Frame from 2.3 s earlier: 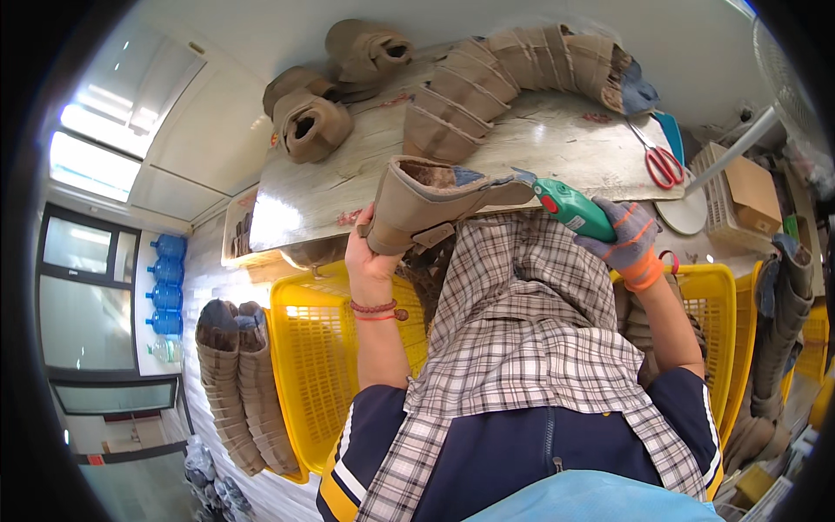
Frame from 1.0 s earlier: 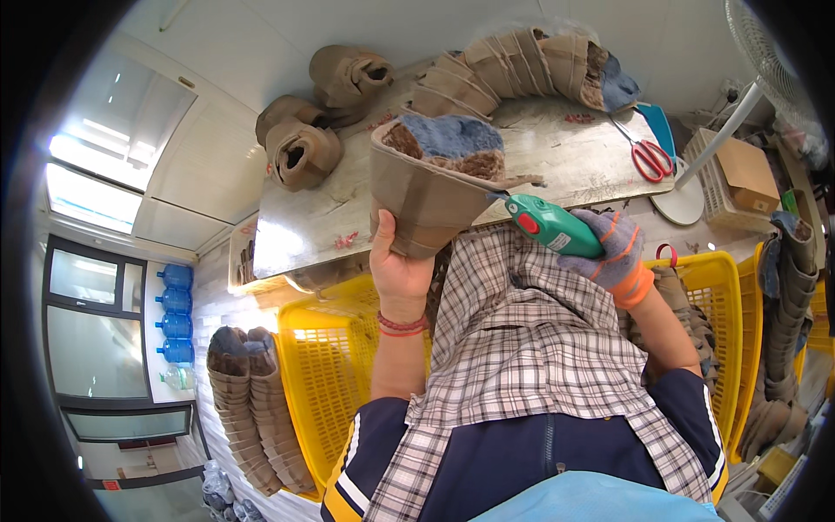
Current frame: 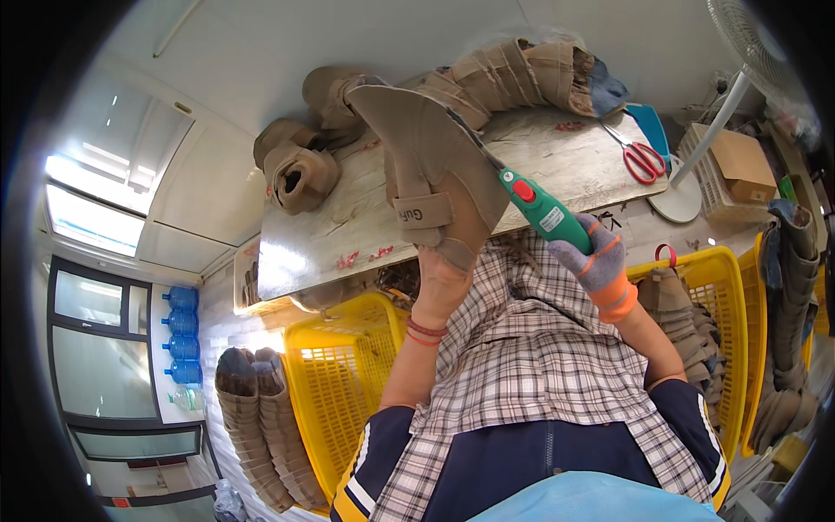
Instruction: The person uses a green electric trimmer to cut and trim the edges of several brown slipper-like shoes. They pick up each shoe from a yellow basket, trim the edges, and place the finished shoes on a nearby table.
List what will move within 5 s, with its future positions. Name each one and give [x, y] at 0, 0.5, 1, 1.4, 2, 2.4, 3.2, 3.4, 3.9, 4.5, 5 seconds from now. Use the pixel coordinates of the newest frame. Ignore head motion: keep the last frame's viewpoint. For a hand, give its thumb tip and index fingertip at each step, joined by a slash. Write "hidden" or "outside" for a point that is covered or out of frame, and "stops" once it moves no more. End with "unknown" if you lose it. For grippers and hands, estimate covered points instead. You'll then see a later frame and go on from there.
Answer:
green electric trimmer: [544, 211] [574, 193] [584, 225] [576, 238] [580, 235] [578, 235] [540, 234] [547, 237] [547, 241] [530, 225] [536, 208]
brown fur-lined shoe upper: [437, 176] [487, 188] [413, 244] [361, 273] [326, 243] stops
brown fur-lined shoe upper: [413, 183] [413, 183] [413, 183] [413, 183] [413, 183] [413, 180] [386, 242] [417, 232] [444, 216] [428, 192] [442, 185]
left hand: [473, 248]/[478, 229] [475, 266]/[484, 250] [336, 286]/[361, 299] [340, 291]/[342, 299] [379, 227]/[371, 230] [425, 189]/[412, 180] [331, 256]/[340, 240] [360, 239]/[373, 226] [388, 227]/[396, 212] [428, 250]/[395, 223] [461, 261]/[456, 256]
right hand: [550, 246]/[560, 223] [581, 223]/[582, 215] [592, 251]/[593, 242] [586, 262]/[588, 253] [590, 261]/[592, 255] [589, 262]/[592, 255] [552, 262]/[565, 217] [559, 266]/[573, 221] [558, 272]/[573, 228] [542, 260]/[549, 229] [546, 239]/[552, 219]

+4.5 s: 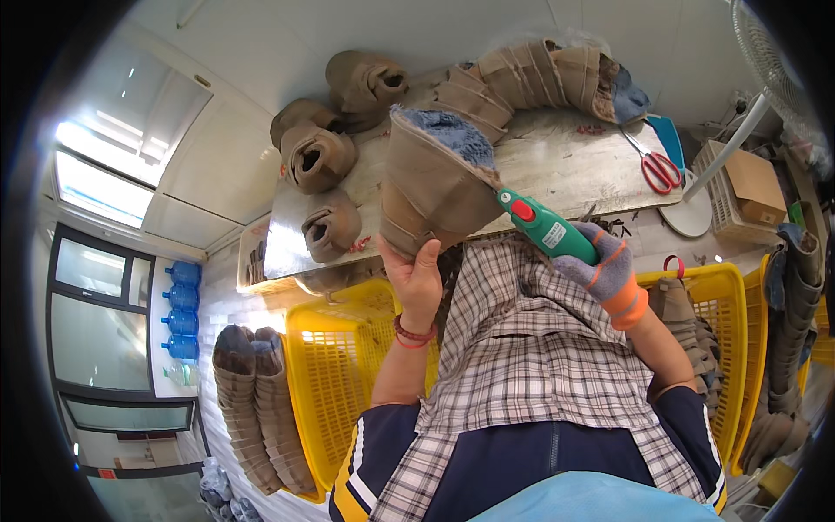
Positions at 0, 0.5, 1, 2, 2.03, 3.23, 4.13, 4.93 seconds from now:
green electric trimmer: [544, 226] [552, 209] [566, 195] [601, 225] [603, 225] [600, 225] [608, 230] [552, 230]
brown fur-lined shoe upper: [437, 183] [453, 177] [488, 194] [275, 302] [263, 290] [319, 222] stops
brown fur-lined shoe upper: [435, 163] [435, 163] [435, 163] [435, 163] [435, 163] [435, 163] [435, 163] [376, 216]
left hand: [433, 244]/[401, 213] [468, 257]/[463, 252] [479, 286]/[485, 283] [277, 343]/[264, 340] [275, 341]/[258, 341] [330, 233]/[279, 208] [382, 218]/[377, 214] [325, 227]/[338, 213]
right hand: [554, 265]/[563, 232] [560, 244]/[568, 221] [574, 224]/[577, 221] [611, 250]/[610, 250] [612, 251]/[611, 251] [610, 249]/[613, 246] [615, 257]/[615, 254] [562, 262]/[579, 220]

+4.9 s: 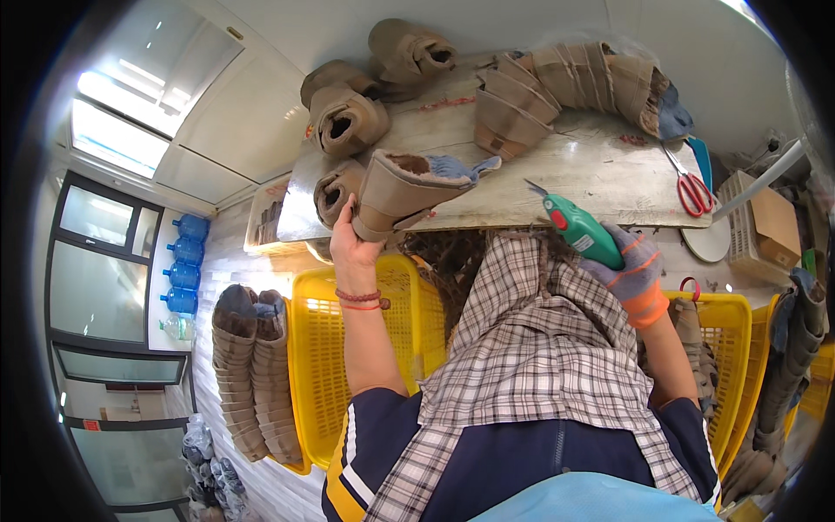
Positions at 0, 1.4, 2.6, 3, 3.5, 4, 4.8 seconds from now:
green electric trimmer: [581, 231] [568, 233] [619, 184] [630, 222] [629, 232] [640, 242] [627, 243]
brown fur-lined shoe upper: [407, 191] [483, 166] [533, 183] [452, 189] [433, 177] [415, 158] [415, 158]
left hand: [351, 195]/[366, 183] [428, 197]/[441, 171] [508, 253]/[513, 226] [368, 229]/[396, 214] [441, 216]/[425, 217] [417, 214]/[403, 208] [471, 178]/[468, 172]
right hand: [585, 264]/[608, 226] [569, 270]/[588, 230] [622, 218]/[619, 214] [630, 253]/[632, 243] [633, 261]/[634, 254] [640, 269]/[640, 263] [627, 271]/[629, 263]

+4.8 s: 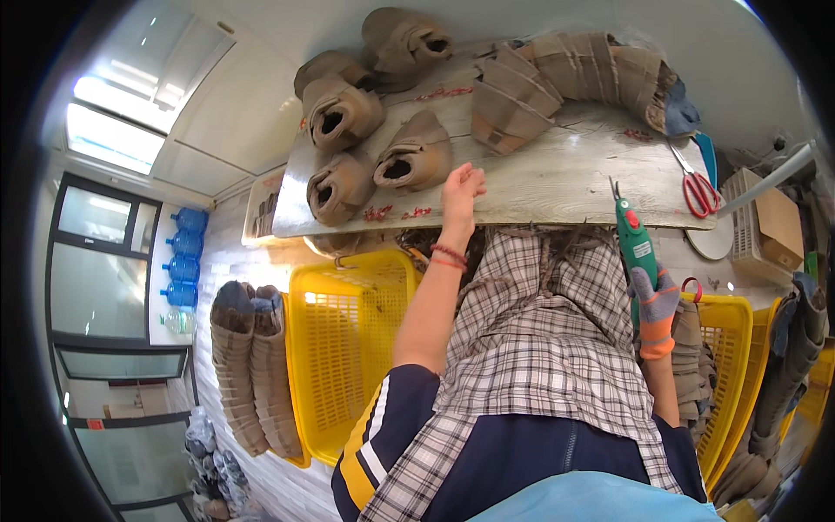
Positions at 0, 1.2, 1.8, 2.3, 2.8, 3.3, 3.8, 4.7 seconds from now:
green electric trimmer: [635, 243] [607, 226] [611, 236] [610, 235] [599, 226] [602, 211] [621, 198] [658, 221]
brown fur-lined shoe upper: [504, 123] [460, 160] [502, 171] [507, 173] [518, 142] [534, 137] [544, 132] [495, 177]
left hand: [477, 170]/[474, 163] [387, 145]/[407, 139] [437, 150]/[456, 147] [442, 153]/[464, 148] [452, 161]/[460, 133] [504, 191]/[504, 157] [520, 221]/[534, 200] [390, 216]/[411, 205]
right hand: [635, 270]/[637, 262] [603, 260]/[633, 227] [607, 269]/[638, 234] [607, 268]/[638, 230] [595, 265]/[620, 226] [602, 249]/[614, 219] [619, 232]/[627, 216] [659, 249]/[656, 247]

